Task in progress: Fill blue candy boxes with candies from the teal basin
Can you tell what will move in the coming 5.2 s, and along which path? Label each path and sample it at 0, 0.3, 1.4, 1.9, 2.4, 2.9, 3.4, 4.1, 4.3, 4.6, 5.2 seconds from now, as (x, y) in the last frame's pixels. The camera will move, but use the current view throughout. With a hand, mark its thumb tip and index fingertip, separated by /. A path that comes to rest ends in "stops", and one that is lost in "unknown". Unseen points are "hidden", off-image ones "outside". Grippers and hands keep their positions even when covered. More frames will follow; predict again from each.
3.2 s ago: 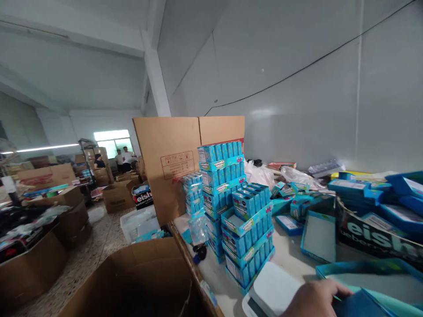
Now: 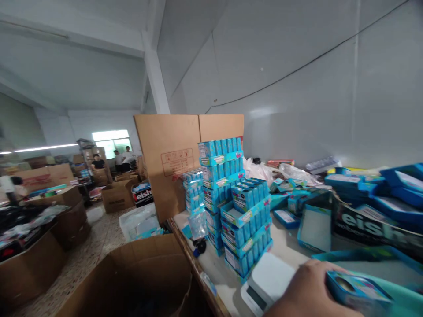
blue candy box with round hole: hidden hidden outside outside outside outside outside (393, 303) (397, 302) (396, 303) (382, 287)
handful of blue and white candies: hidden outside outside outside (421, 296) (409, 293) (410, 287) hidden hidden hidden hidden

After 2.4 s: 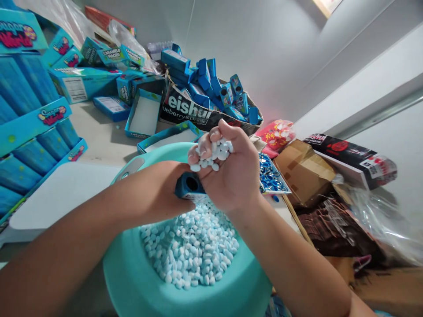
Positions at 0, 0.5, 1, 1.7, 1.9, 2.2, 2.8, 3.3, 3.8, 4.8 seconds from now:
blue candy box with round hole: (190, 186) (189, 185) (188, 177) (186, 165) (188, 163) (187, 164) (183, 155) (181, 157) (187, 164) (183, 191)
handful of blue and white candies: hidden hidden hidden hidden hidden hidden hidden hidden (149, 257) (201, 161)
right hand: (222, 111)/(217, 143) (230, 101)/(216, 145) (223, 102)/(208, 140) (214, 177)/(219, 188) unknown

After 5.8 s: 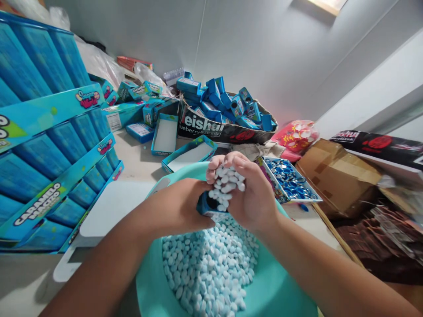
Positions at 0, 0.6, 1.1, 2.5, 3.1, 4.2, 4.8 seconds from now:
blue candy box with round hole: (210, 205) (211, 204) (210, 205) hidden (206, 183) (204, 190) (206, 191)
handful of blue and white candies: (225, 184) (227, 183) (232, 183) (248, 203) (213, 176) (212, 190) hidden
right hand: (233, 157)/(228, 169) (258, 142)/(228, 174) (258, 141)/(225, 172) (271, 144)/(215, 184) (223, 164)/(221, 166) (209, 180)/(207, 186) (207, 179)/(210, 170)

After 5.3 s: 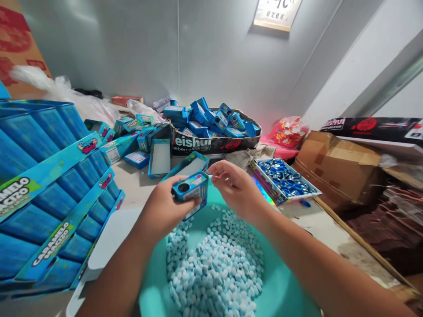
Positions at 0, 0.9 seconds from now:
left hand: (201, 200)/(195, 181) (194, 189)/(183, 169)
right hand: (213, 181)/(206, 176) (206, 288)/(213, 242)

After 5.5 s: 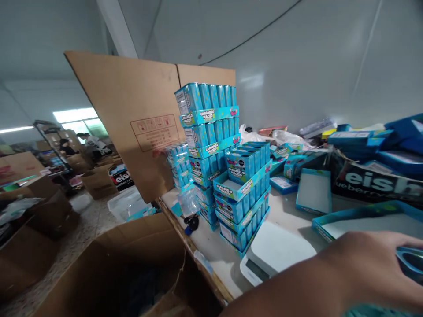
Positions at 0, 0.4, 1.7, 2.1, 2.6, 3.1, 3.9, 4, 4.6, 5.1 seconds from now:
blue candy box with round hole: (411, 264) outside outside outside outside outside outside outside outside outside

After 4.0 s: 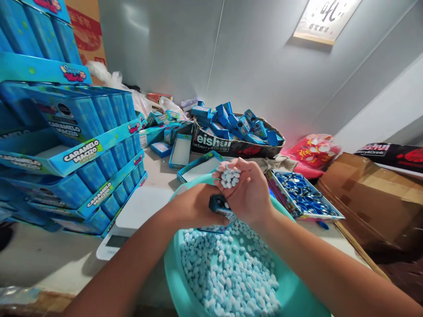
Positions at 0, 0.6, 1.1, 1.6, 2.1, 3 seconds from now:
blue candy box with round hole: (220, 210) (218, 202) (216, 196) (210, 187) (210, 184) (211, 174)
left hand: (228, 222)/(229, 208) (227, 213)/(225, 201) (227, 206)/(230, 194) (224, 195)/(224, 186) (221, 190)/(223, 178) (224, 179)/(210, 156)
right hand: (238, 159)/(232, 168) (243, 157)/(227, 153) (240, 156)/(221, 156) (226, 173)/(201, 156) (218, 175)/(214, 184) (248, 152)/(250, 142)

